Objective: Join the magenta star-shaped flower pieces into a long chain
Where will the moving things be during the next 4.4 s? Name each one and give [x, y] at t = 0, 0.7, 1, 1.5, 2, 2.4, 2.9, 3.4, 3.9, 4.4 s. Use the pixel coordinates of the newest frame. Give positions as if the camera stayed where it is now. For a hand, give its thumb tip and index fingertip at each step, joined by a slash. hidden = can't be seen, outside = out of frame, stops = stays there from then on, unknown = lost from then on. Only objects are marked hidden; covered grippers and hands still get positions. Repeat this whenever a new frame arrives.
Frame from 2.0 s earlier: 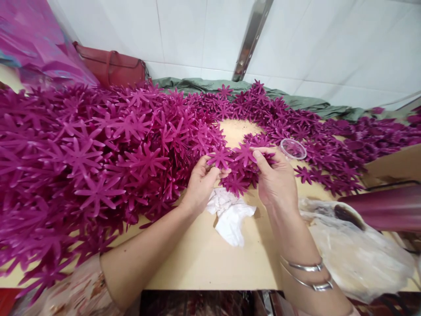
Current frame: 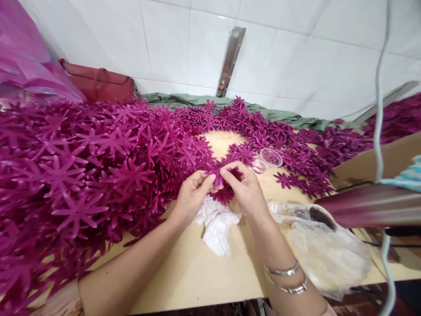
magenta star-shaped flower piece: [219, 173] [218, 169] [231, 170] [215, 171] [219, 170] [220, 173] [220, 174] [230, 168] [218, 170] [220, 173]
left hand: [219, 175]/[216, 179] [211, 170]/[209, 168] [212, 172]/[210, 177] [217, 176]/[212, 178] [215, 175]/[211, 173] [216, 177]/[215, 175] [217, 177]/[214, 177] [206, 169]/[206, 173] [214, 173]/[212, 175] [218, 175]/[214, 176]

